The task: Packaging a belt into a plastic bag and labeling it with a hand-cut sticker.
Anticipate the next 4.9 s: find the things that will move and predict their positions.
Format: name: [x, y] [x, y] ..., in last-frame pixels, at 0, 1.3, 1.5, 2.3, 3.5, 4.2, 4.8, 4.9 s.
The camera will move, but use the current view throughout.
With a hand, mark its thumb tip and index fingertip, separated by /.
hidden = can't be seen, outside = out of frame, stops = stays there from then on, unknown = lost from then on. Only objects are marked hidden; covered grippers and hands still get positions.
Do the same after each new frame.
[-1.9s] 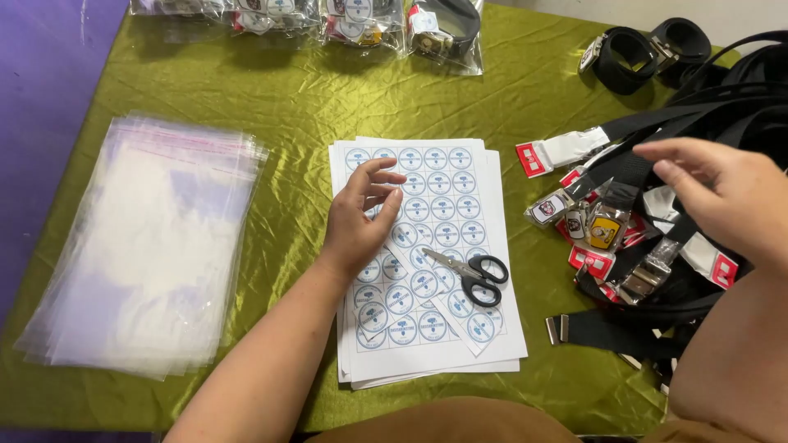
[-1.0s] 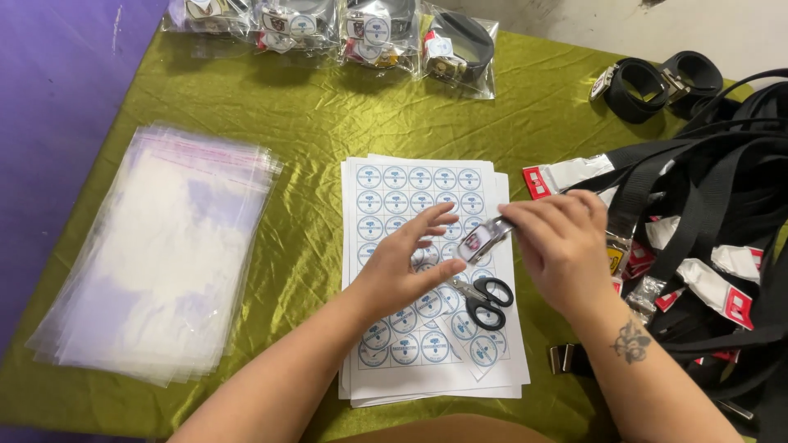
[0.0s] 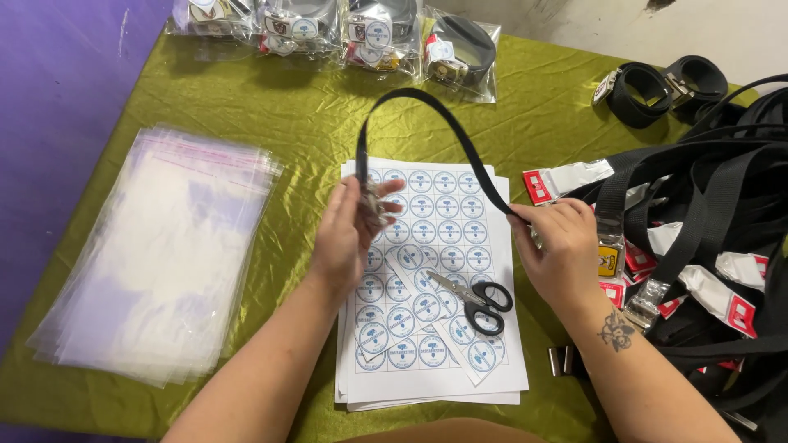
black webbing belt with silver buckle and white emblem: [449, 129] [337, 158] [383, 187] [377, 171] [394, 162] [410, 161] stops
left hand: [351, 180]/[376, 184] [343, 171]/[362, 158] [426, 217]/[444, 206] [362, 181]/[384, 165] [380, 193]/[383, 197] [400, 217]/[351, 170] [381, 238]/[406, 224] [382, 235]/[397, 228]
right hand: [514, 215]/[512, 210] [495, 227]/[493, 219] [478, 242]/[476, 232] [508, 223]/[504, 203] [492, 235]/[500, 236] [495, 247]/[474, 243] [482, 242]/[462, 237] [483, 240]/[466, 231]

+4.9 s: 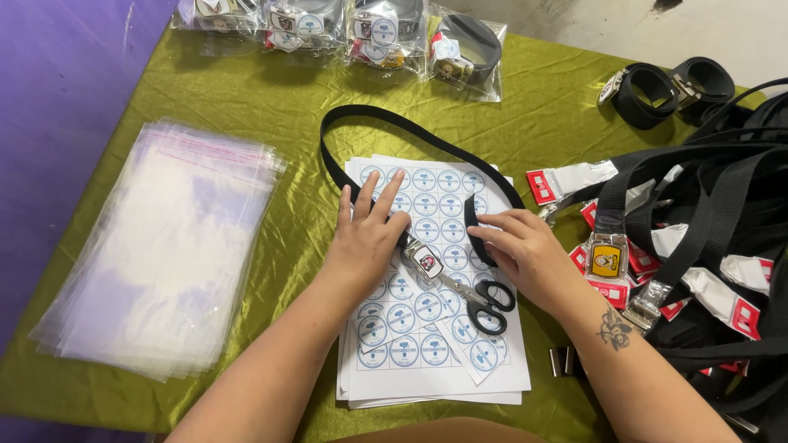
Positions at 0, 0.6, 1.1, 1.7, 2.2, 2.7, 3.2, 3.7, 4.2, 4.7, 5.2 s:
black webbing belt with silver buckle and white emblem: [419, 166] [425, 173] [421, 173] [430, 188] [432, 193] [423, 195] [422, 194] [424, 195] [424, 190] [418, 195] [421, 199]
left hand: [387, 237]/[403, 231] [396, 264]/[405, 249] [401, 240]/[402, 239] [417, 262]/[417, 260] [414, 268]/[415, 261] [422, 258]/[431, 255] [424, 251]/[431, 248] [433, 265]/[442, 257] [422, 233]/[429, 219] [401, 232]/[418, 207] [400, 232]/[426, 213]
right hand: [489, 244]/[472, 234] [498, 228]/[494, 212] [533, 239]/[502, 211] [515, 242]/[502, 213] [490, 243]/[489, 218] [472, 246]/[468, 223] [480, 237]/[472, 223] [472, 252]/[465, 245] [476, 245]/[470, 241] [473, 241]/[469, 223] [474, 241]/[470, 222]

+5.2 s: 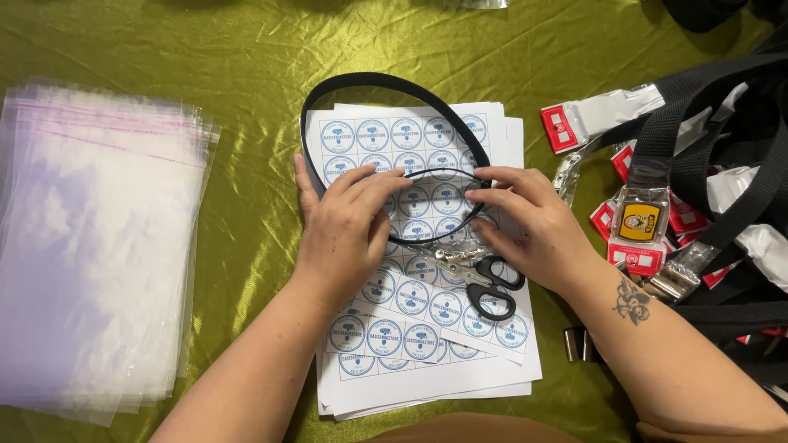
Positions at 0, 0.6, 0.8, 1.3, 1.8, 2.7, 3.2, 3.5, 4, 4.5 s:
left hand: [380, 211]/[410, 184] [372, 207]/[402, 175] [371, 206]/[406, 179] [381, 198]/[404, 180] [404, 208]/[412, 183] [417, 230]/[422, 225] [415, 223]/[417, 219] [414, 223]/[419, 215] [418, 227]/[422, 218] [419, 227]/[421, 220]
right hand: [473, 214]/[468, 193] [490, 204]/[468, 172] [488, 208]/[460, 185] [467, 224]/[460, 206] [466, 225]/[464, 215] [497, 201]/[477, 195] [494, 198]/[473, 190] [484, 214]/[469, 207] [478, 223]/[457, 217] [477, 228]/[455, 227]

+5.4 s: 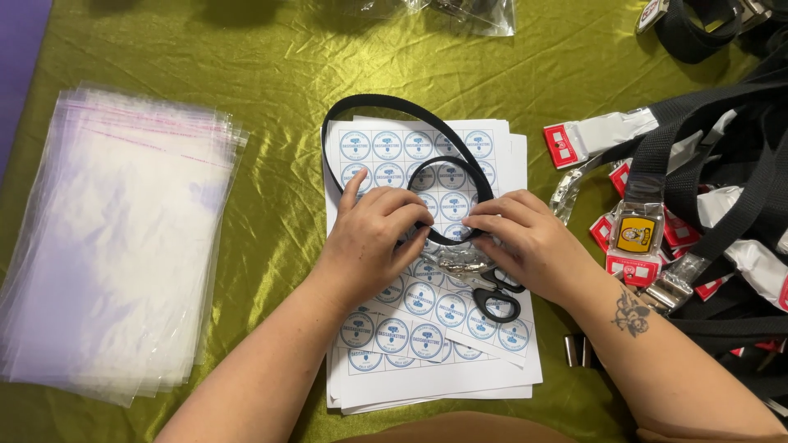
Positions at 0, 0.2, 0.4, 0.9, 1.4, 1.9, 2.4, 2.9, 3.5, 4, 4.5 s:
left hand: [427, 230]/[430, 225] [427, 231]/[431, 223] [434, 238]/[437, 223] stops
right hand: [475, 233]/[465, 224] [471, 234]/[463, 224] [471, 236]/[459, 230] [483, 220]/[469, 209] [465, 231]/[464, 232] [462, 231]/[458, 229] [459, 232]/[458, 226] [461, 231]/[458, 227] [461, 232]/[458, 228] [460, 232]/[457, 227] [468, 224]/[461, 205]

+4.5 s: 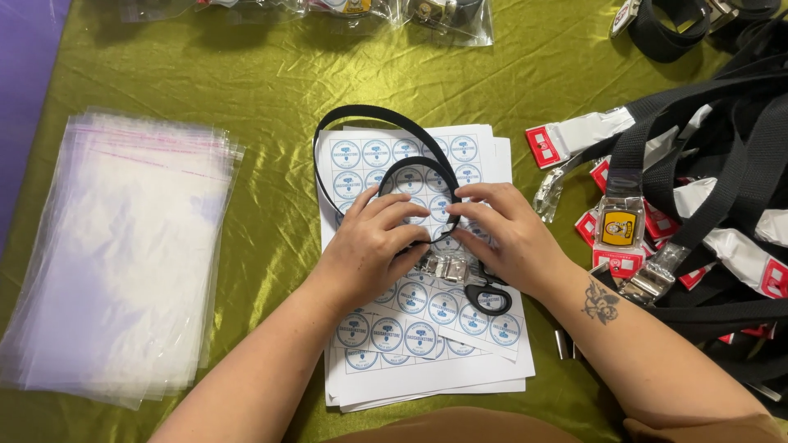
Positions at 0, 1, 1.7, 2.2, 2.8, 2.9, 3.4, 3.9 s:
black webbing belt with silver buckle and white emblem: [394, 187] [391, 189] [399, 187] [406, 189] [425, 200] [427, 206] [414, 204] [404, 198]
left hand: [421, 246]/[427, 239] [427, 246]/[427, 239] [405, 227]/[402, 225] [359, 182]/[358, 159] [352, 199]/[375, 182] [361, 208]/[387, 193] [405, 225]/[409, 210] [402, 231]/[409, 228]
right hand: [456, 225]/[447, 207] [453, 235]/[442, 229] [452, 233]/[445, 206] [456, 231]/[451, 225] [458, 232]/[455, 228] [458, 232]/[455, 230] [449, 246]/[438, 236] [469, 238]/[456, 240]

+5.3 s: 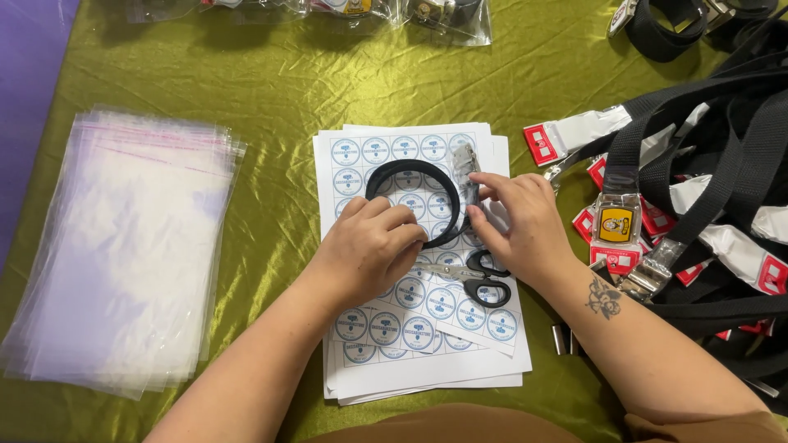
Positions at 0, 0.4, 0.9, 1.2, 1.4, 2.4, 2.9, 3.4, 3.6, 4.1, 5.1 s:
black webbing belt with silver buckle and white emblem: [415, 203] [417, 215] [420, 221] [411, 216] [410, 215] [410, 212] [408, 218] [411, 227] [420, 232] [431, 230] [420, 202]
left hand: [418, 241]/[417, 239] [419, 243]/[387, 247] [384, 215]/[403, 199] [379, 204]/[394, 189] [380, 203]/[391, 187] [381, 203]/[382, 178] [376, 203]/[379, 185] [386, 212]/[393, 191] [395, 213]/[409, 193] [407, 211]/[425, 196] [383, 230]/[399, 207]
right hand: [471, 209]/[474, 177] [483, 206]/[474, 179] [472, 214]/[452, 199] [451, 233]/[436, 220] [447, 233]/[437, 219] [445, 233]/[437, 213] [447, 229]/[440, 202] [450, 238]/[441, 206] [456, 226]/[459, 182] [469, 222]/[476, 172] [444, 249]/[424, 226]

